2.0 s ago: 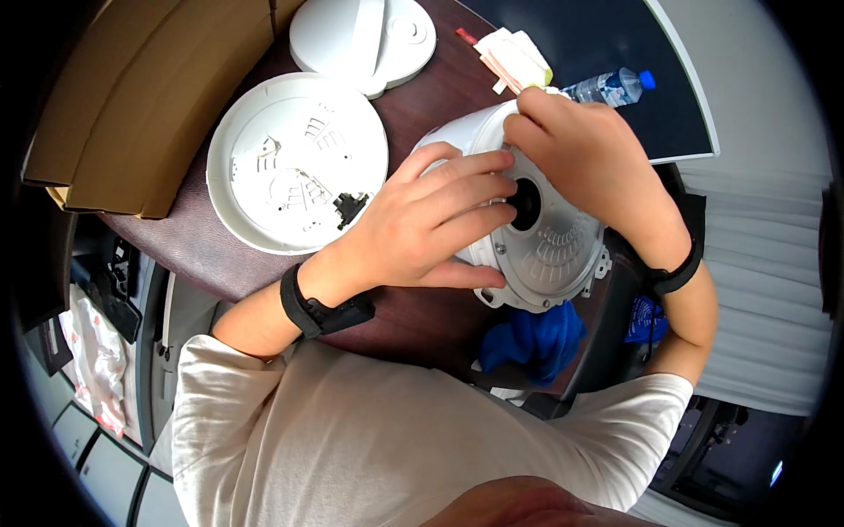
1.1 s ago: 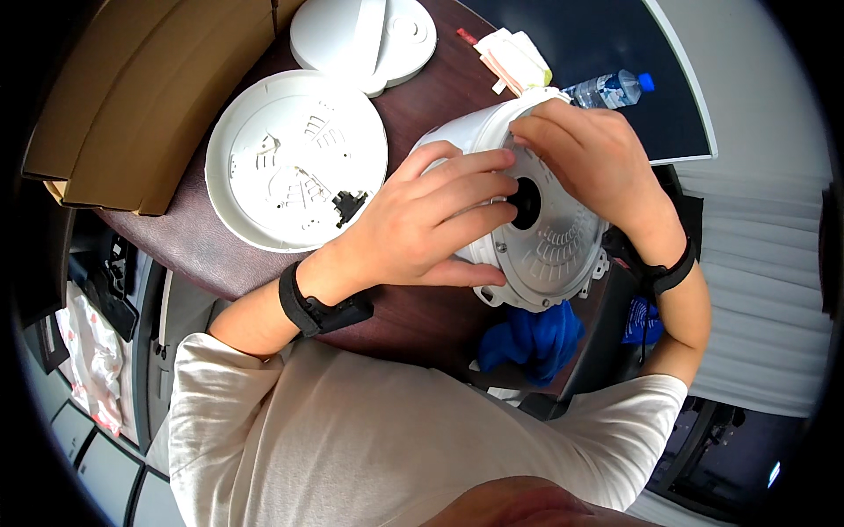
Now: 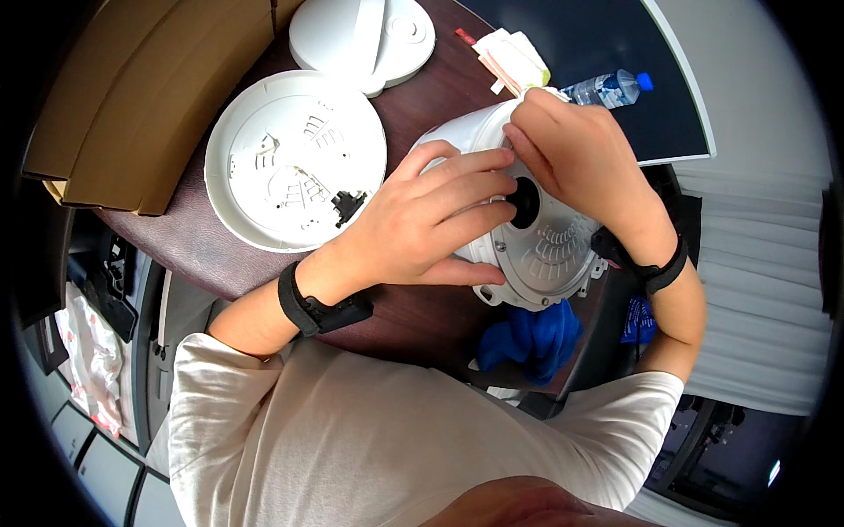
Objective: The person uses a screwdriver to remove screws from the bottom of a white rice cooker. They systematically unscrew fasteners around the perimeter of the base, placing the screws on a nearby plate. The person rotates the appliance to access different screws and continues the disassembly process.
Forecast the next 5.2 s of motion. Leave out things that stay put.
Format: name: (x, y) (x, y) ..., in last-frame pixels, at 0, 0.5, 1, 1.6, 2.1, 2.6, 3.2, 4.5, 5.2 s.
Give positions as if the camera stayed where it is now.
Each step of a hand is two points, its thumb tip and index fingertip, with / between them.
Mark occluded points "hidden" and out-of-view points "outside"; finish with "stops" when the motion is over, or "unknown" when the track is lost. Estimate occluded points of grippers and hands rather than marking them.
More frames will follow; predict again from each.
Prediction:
white rice cooker: (525, 203) (522, 203) (523, 202) (538, 202) (552, 213) (542, 208) (536, 199) (533, 196) (560, 192)
screwdriver with gray and white handle: hidden hidden hidden (605, 266) (587, 256) (584, 253) (645, 239) (610, 224) (579, 231)
left hand: (497, 279)/(506, 213) (496, 276)/(504, 212) (495, 276)/(504, 210) (485, 276)/(496, 204) (505, 224)/(488, 145) (493, 163)/(499, 115) (487, 209)/(480, 109) (516, 193)/(495, 101) (585, 226)/(627, 144)
right hand: (516, 138)/(524, 129) (525, 146)/(524, 132) (526, 138)/(542, 136) (615, 156)/(619, 178) (583, 270)/(597, 274) (577, 271)/(582, 277) (662, 271)/(677, 249) (612, 246)/(592, 228) (579, 238)/(564, 220)

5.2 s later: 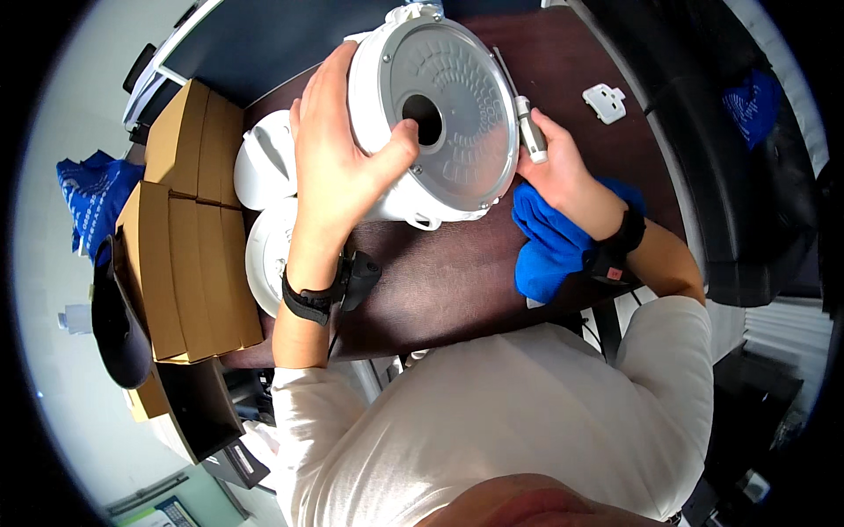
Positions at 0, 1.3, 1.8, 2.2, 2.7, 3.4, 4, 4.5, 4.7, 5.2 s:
white rice cooker: (425, 116) (391, 114) (411, 114) (388, 144) (374, 168) (370, 163) stops
screwdriver with gray and white handle: (521, 105) (483, 78) (525, 73) (529, 168) (510, 215) (504, 213) (505, 208) (496, 236) (509, 251) (528, 190)
left hand: (408, 136)/(358, 55) (384, 122)/(337, 54) (423, 144)/(402, 67) (404, 202)/(366, 127) (393, 211)/(359, 136) (395, 214)/(376, 132) (398, 208)/(375, 128) (404, 193)/(386, 119) (416, 190)/(392, 113) (411, 192)/(384, 113)
right hand: (536, 109)/(508, 109) (491, 81)/(466, 85) (533, 76)/(514, 85) (554, 192)/(559, 166) (542, 238)/(547, 212) (537, 233)/(543, 205) (539, 231)/(544, 203) (517, 279)/(530, 262) (528, 288)/(537, 284) (562, 218)/(567, 187)

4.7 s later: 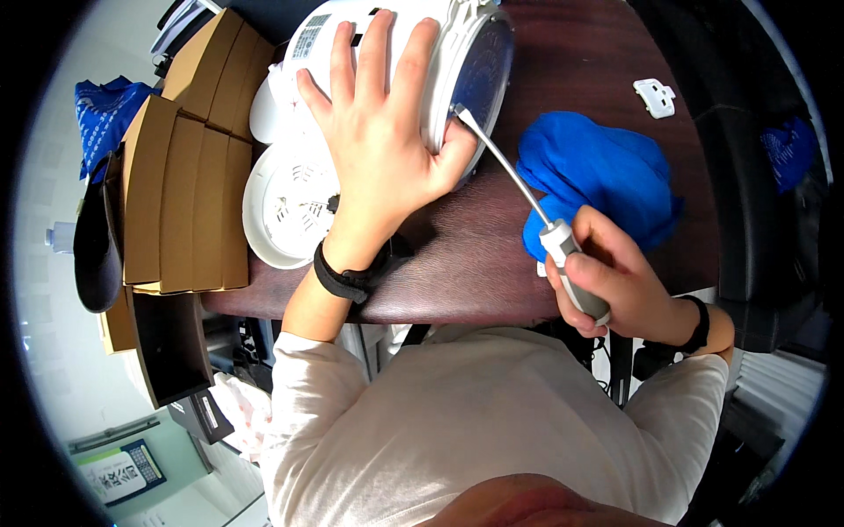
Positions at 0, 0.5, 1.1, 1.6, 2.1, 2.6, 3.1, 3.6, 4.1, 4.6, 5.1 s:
screwdriver with gray and white handle: (543, 217) (575, 152) (575, 141) (576, 136) (567, 106) (542, 172) (578, 154) (569, 132) (571, 126) (565, 124) (561, 185)
right hand: (565, 260)/(573, 258) (608, 191)/(621, 153) (608, 173)/(617, 138) (612, 163)/(620, 132) (613, 126)/(611, 91) (564, 211)/(576, 190) (603, 196)/(615, 164) (606, 163)/(613, 125) (611, 154)/(615, 119) (600, 155)/(604, 121) (592, 227)/(598, 225)

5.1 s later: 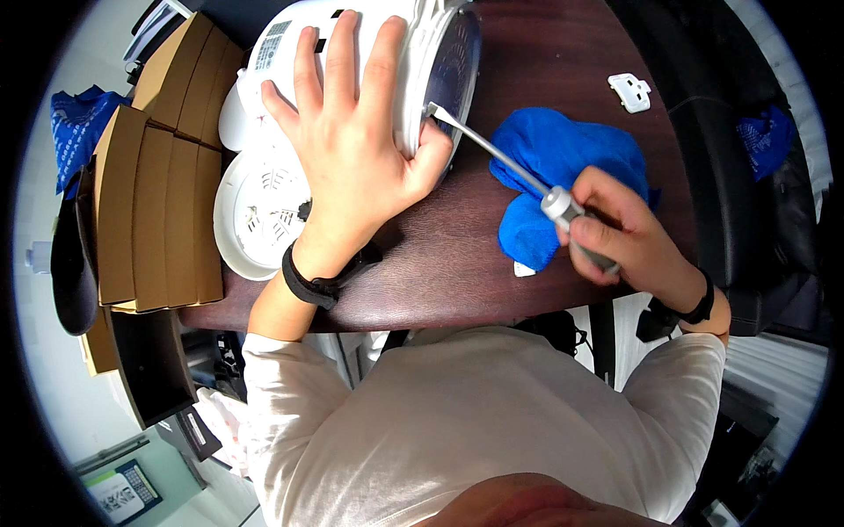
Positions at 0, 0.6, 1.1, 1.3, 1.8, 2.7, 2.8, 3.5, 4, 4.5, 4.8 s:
screwdriver with gray and white handle: (537, 184) (551, 135) (551, 117) (545, 124) (530, 196) (553, 114) (546, 112) (522, 167) (528, 162) (546, 98) (548, 78)
left hand: (424, 123)/(407, 22) (413, 120)/(397, 23) (403, 115)/(391, 24) (407, 107)/(395, 19) (430, 118)/(409, 20) (422, 119)/(400, 21) stops
right hand: (570, 227)/(576, 224) (587, 164)/(596, 129) (593, 145)/(600, 110) (579, 155)/(587, 123) (556, 230)/(564, 234) (587, 138)/(595, 107) (582, 136)/(585, 106) (543, 204)/(551, 193) (548, 198)/(553, 187) (559, 116)/(563, 86) (553, 85)/(587, 63)

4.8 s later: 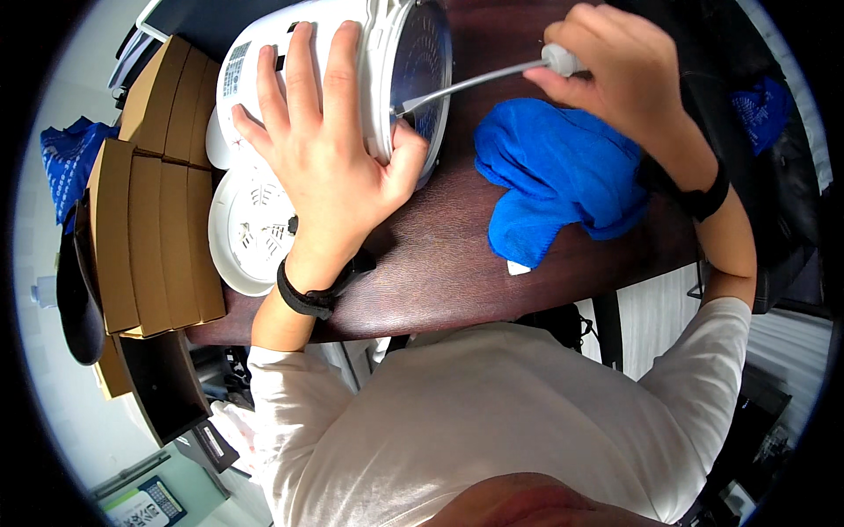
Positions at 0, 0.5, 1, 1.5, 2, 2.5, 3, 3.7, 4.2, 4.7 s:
white rice cooker: (336, 82) (334, 87) (333, 89) (335, 84) (340, 87) (343, 88) (355, 82) (355, 81) (356, 79) (350, 83)
screwdriver with gray and white handle: (522, 67) (503, 29) (513, 95) (502, 128) (481, 161) (492, 189) (522, 120) (503, 92) (505, 93) (495, 91)
left hand: (392, 122)/(356, 23) (390, 128)/(354, 28) (388, 131)/(352, 28) (393, 128)/(354, 27) (384, 125)/(347, 25) (387, 128)/(344, 31) (373, 130)/(353, 21) (367, 132)/(359, 19) stops
right hand: (528, 74)/(563, 47) (511, 27)/outside (502, 112)/(552, 92) (499, 136)/(552, 151) (477, 175)/(535, 209) (484, 186)/(540, 248) (512, 138)/(567, 127) (497, 110)/(552, 88) (496, 113)/(554, 90) (485, 110)/(544, 92)

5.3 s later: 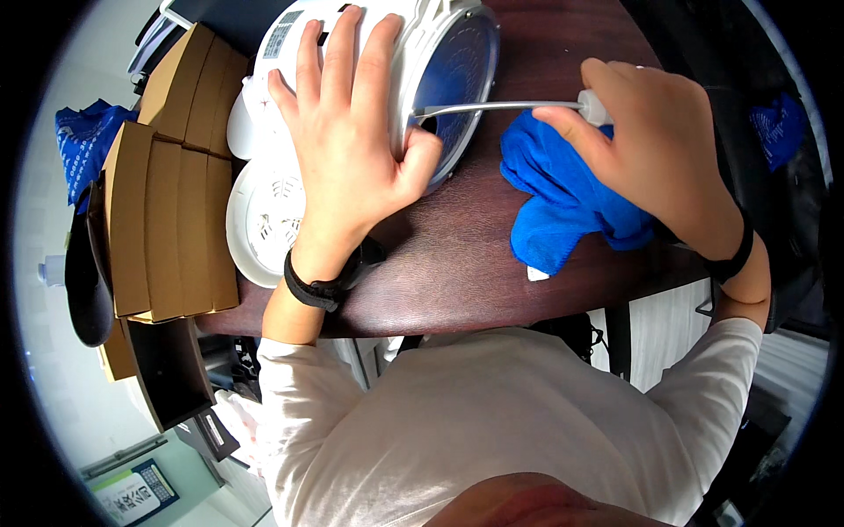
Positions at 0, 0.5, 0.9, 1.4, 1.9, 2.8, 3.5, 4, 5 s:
white rice cooker: (378, 79) (370, 81) (368, 83) (369, 81) (366, 86) (367, 90) (375, 79) (366, 93) (352, 114)
screwdriver with gray and white handle: (547, 104) (552, 102) (548, 109) (553, 96) (545, 102) (514, 154) (536, 158) (582, 68) (547, 72)
left hand: (408, 130)/(404, 18) (413, 121)/(405, 14) (415, 121)/(401, 14) (419, 117)/(406, 13) (419, 118)/(398, 14) (414, 121)/(386, 21) (422, 112)/(391, 20) (403, 125)/(346, 51) (390, 130)/(361, 22)
right hand: (547, 118)/(602, 103) (546, 116)/(613, 112) (542, 121)/(609, 127) (543, 105)/(607, 101) (534, 112)/(592, 111) (507, 156)/(566, 202) (525, 151)/(580, 209) (567, 79)/(616, 88) (538, 84)/(599, 75)

